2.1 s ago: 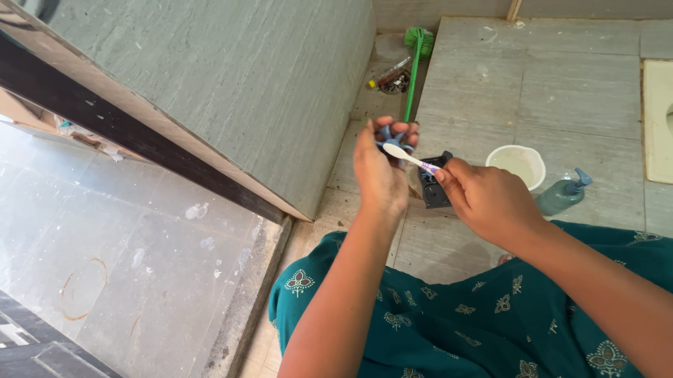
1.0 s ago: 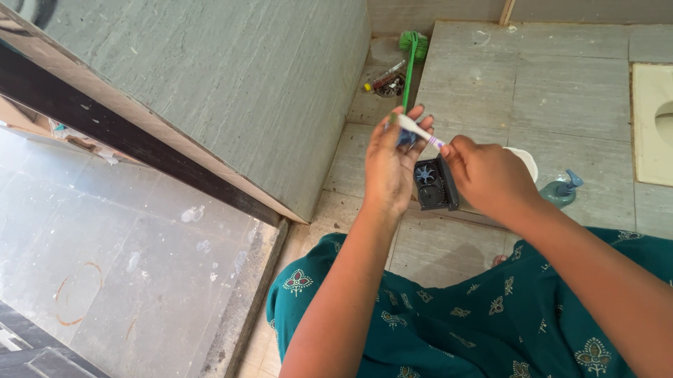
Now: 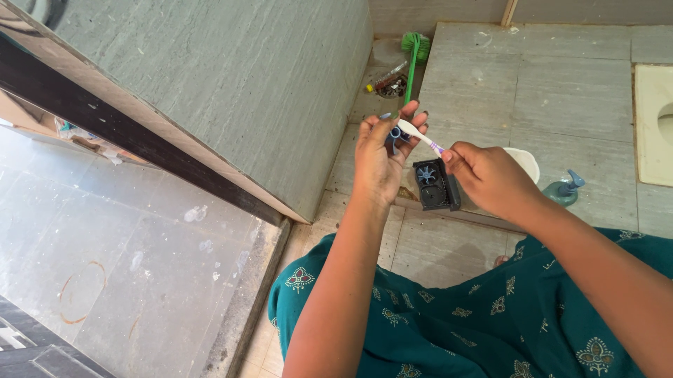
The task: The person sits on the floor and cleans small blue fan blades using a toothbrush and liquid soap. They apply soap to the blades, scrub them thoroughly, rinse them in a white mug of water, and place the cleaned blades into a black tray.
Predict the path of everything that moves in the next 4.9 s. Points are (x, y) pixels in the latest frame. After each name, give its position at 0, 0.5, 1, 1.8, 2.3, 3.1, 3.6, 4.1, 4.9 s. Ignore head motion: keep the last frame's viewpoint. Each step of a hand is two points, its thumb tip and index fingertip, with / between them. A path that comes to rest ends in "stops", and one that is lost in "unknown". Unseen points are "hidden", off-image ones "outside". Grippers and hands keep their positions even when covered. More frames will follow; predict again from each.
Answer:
white and purple toothbrush: (433, 146) (418, 148) (415, 154) (402, 163) (422, 135) (440, 124) (482, 106) (601, 102) (573, 170)
small blue fan blade: (396, 132) (395, 134) (401, 137) (384, 133) (391, 128) (390, 117) (386, 119) (430, 152) (471, 198)
white plastic mug: (523, 165) (523, 165) (523, 165) (523, 165) (523, 165) (523, 165) (523, 165) (523, 165) (501, 164)
blue soap pump bottle: (562, 192) (562, 192) (562, 192) (562, 192) (562, 192) (562, 192) (562, 192) (562, 192) (547, 180)
left hand: (390, 116)/(386, 118) (381, 115)/(390, 113) (387, 121)/(392, 120) (362, 120)/(376, 119) (373, 115)/(384, 105) (373, 103)/(382, 83) (373, 110)/(377, 93) (429, 140)/(427, 137) (477, 201)/(467, 193)
right hand: (443, 158)/(450, 173) (428, 162)/(430, 180) (424, 162)/(422, 188) (412, 173)/(415, 192) (429, 146)/(430, 170) (447, 139)/(451, 158) (490, 118)/(493, 137) (568, 121)/(586, 132) (551, 189)/(559, 187)

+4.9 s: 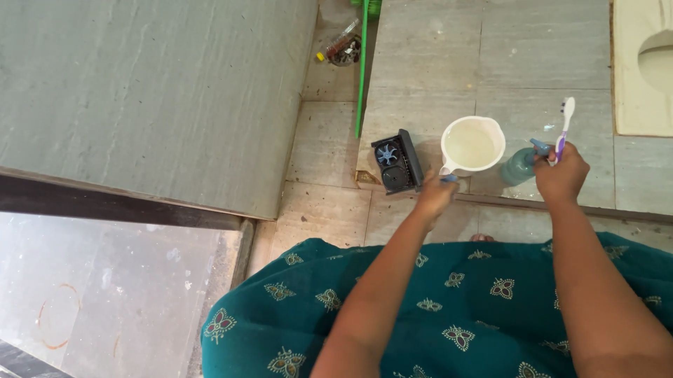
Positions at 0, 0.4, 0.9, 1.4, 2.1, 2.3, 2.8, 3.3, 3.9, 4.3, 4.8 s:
white and purple toothbrush: (563, 135) (558, 135) (536, 132) (516, 146) (511, 142) (516, 142) (512, 145) (477, 155) (408, 175) (382, 181) (377, 183)
small blue fan blade: (449, 178) (461, 167) (453, 197) (457, 187) (469, 176) (470, 176) (469, 177) (446, 179) (376, 176) (357, 174) (351, 180)
white plastic mug: (472, 145) (475, 133) (407, 233) stops
blue soap pump bottle: (520, 165) (514, 167) (500, 167) (481, 171) (482, 166) (483, 165) (481, 169) (475, 216) stops
left hand: (455, 182)/(445, 172) (469, 172)/(459, 168) (446, 190)/(447, 183) (446, 177)/(456, 172) (457, 169)/(465, 164) (458, 170)/(467, 163) (457, 172)/(466, 165) (434, 175)/(443, 167) (361, 163)/(377, 158) (336, 163)/(349, 153) (331, 167)/(342, 162)
right hand: (538, 160)/(547, 158) (535, 164)/(548, 160) (504, 160)/(526, 157) (489, 164)/(507, 162) (483, 165)/(502, 165) (485, 165)/(503, 161) (484, 170)/(500, 165) (536, 132)/(536, 149) (424, 193)/(422, 184) (402, 192)/(401, 185) (390, 195)/(394, 181)

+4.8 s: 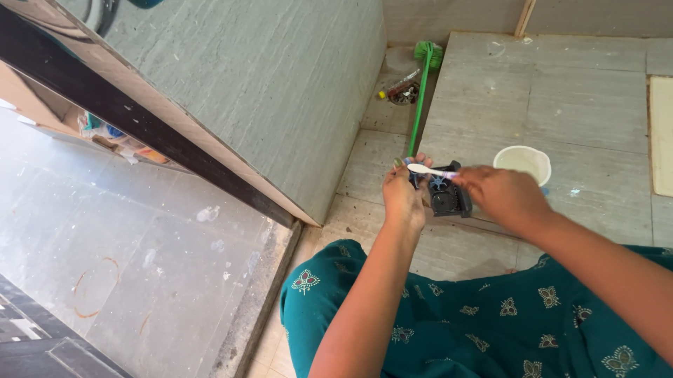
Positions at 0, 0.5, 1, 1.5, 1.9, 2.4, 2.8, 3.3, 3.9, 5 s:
white and purple toothbrush: (445, 174) (455, 169) (453, 172) (438, 174) (444, 160) (450, 160) (454, 167) (456, 164) (461, 173) (478, 152)
small blue fan blade: (414, 174) (413, 166) (416, 164) (405, 165) (406, 158) (411, 160) (411, 160) (412, 157) (417, 160) (439, 162)
left hand: (398, 161)/(408, 159) (403, 158)/(411, 154) (403, 153)/(412, 149) (390, 157)/(398, 152) (393, 152)/(400, 144) (397, 147)/(408, 143) (397, 147)/(409, 144) (399, 146)/(410, 144) (403, 142)/(422, 144) (423, 144)/(451, 147)
right hand: (458, 184)/(458, 175) (471, 181)/(468, 188) (467, 179)/(465, 180) (450, 184)/(447, 181) (454, 170)/(453, 171) (461, 173)/(461, 183) (469, 174)/(473, 183) (476, 173)/(475, 171) (475, 178)/(474, 175) (503, 139)/(500, 152)

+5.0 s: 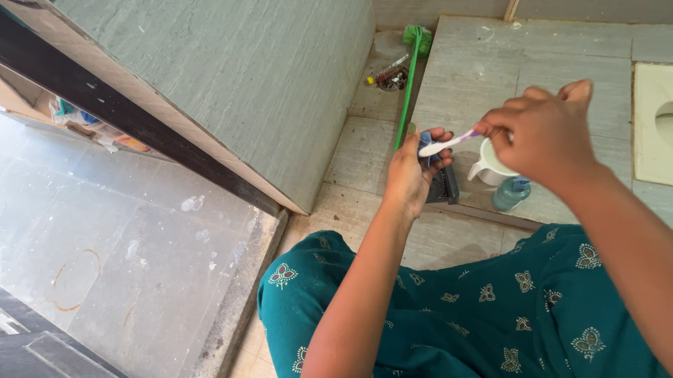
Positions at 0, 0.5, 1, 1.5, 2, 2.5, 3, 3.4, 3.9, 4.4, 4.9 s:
white and purple toothbrush: (466, 136) (493, 114) (459, 141) (463, 141) (462, 137) (461, 139) (463, 131) (461, 146) (462, 144) (455, 145) (438, 152)
small blue fan blade: (427, 147) (425, 150) (427, 157) (418, 150) (422, 155) (421, 158) (416, 146) (415, 147) (412, 144) (409, 138) (403, 136)
left hand: (410, 128)/(439, 131) (408, 126)/(440, 130) (402, 131)/(435, 137) (399, 133)/(429, 134) (401, 133)/(434, 133) (401, 136)/(433, 135) (396, 127)/(421, 130) (390, 126)/(420, 131) (393, 128)/(419, 129) (387, 128)/(410, 121) (377, 130)/(398, 120)
right hand: (491, 122)/(487, 136) (516, 107)/(512, 119) (475, 136)/(481, 146) (473, 138)/(480, 145) (479, 133)/(485, 145) (474, 139)/(485, 146) (481, 138)/(487, 144) (476, 145)/(490, 152) (478, 148)/(489, 155) (469, 149)/(483, 154) (449, 160)/(458, 166)

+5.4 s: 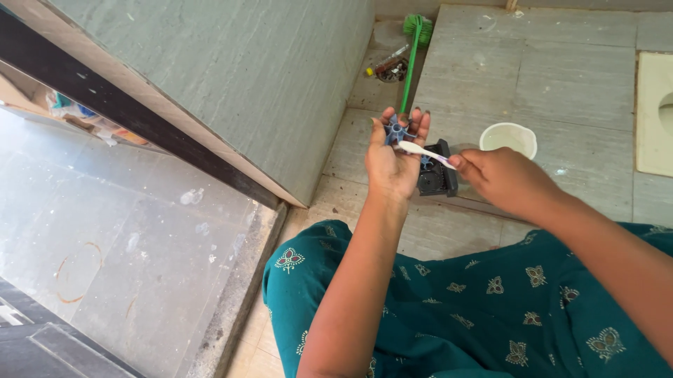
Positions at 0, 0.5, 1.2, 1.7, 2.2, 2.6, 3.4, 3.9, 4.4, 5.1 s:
white and purple toothbrush: (440, 159) (456, 138) (458, 139) (463, 155) (484, 147) (486, 142) (503, 104) (451, 147) (433, 167) (458, 132)
small blue fan blade: (396, 130) (417, 137) (420, 143) (426, 158) (439, 172) (443, 179) (434, 160) (409, 141) (402, 129) (403, 145)
left hand: (372, 121)/(393, 114) (398, 122)/(416, 119) (400, 129)/(419, 122) (424, 132)/(438, 135) (440, 145)/(456, 163) (447, 152)/(466, 175) (426, 123)/(453, 143) (400, 118)/(412, 114) (413, 125)/(407, 125) (407, 128)/(406, 126)
right hand: (451, 162)/(463, 173) (467, 143)/(489, 145) (477, 140)/(488, 141) (477, 153)/(491, 146) (498, 141)/(512, 137) (497, 133)/(512, 129) (518, 106)/(522, 112) (468, 151)/(465, 170) (446, 167)/(448, 188) (476, 138)/(473, 153)

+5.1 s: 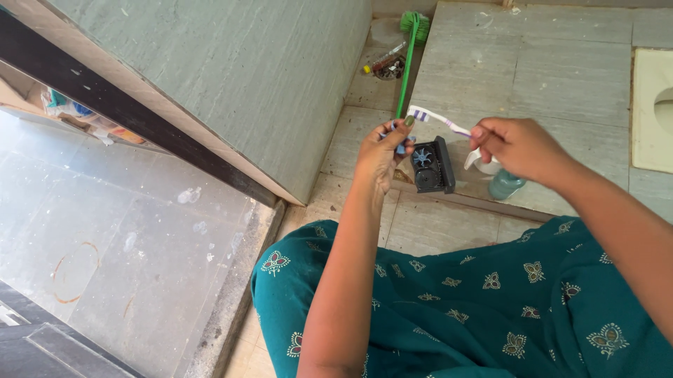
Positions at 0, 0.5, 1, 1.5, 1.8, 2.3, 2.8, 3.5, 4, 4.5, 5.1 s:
white and purple toothbrush: (457, 129) (439, 134) (426, 134) (419, 148) (453, 120) (513, 73) (564, 60) (550, 82) (543, 86) (527, 98) (513, 145)
small blue fan blade: (400, 141) (399, 132) (392, 127) (390, 127) (390, 128) (447, 179) (488, 150) stops
small blue fan blade: (423, 156) (423, 156) (423, 156) (423, 156) (423, 156) (423, 156) (423, 156) (412, 155) (411, 157) (424, 160) (467, 181)
left hand: (406, 125)/(405, 123) (385, 110)/(399, 116) (371, 116)/(393, 111) (373, 117)/(391, 111) (373, 120)/(388, 115) (429, 166)/(444, 169) (442, 165)/(440, 165) (417, 175)/(412, 168) (414, 176)/(414, 177) (431, 167)/(421, 165) (447, 186)/(445, 182)
right hand: (475, 135)/(473, 151) (455, 146)/(458, 141) (440, 151)/(442, 148) (436, 167)/(437, 160) (479, 139)/(471, 134) (529, 91)/(532, 90) (580, 79)/(570, 87) (569, 96)/(565, 112) (561, 101)/(556, 113) (542, 115)/(549, 126) (502, 165)/(509, 165)

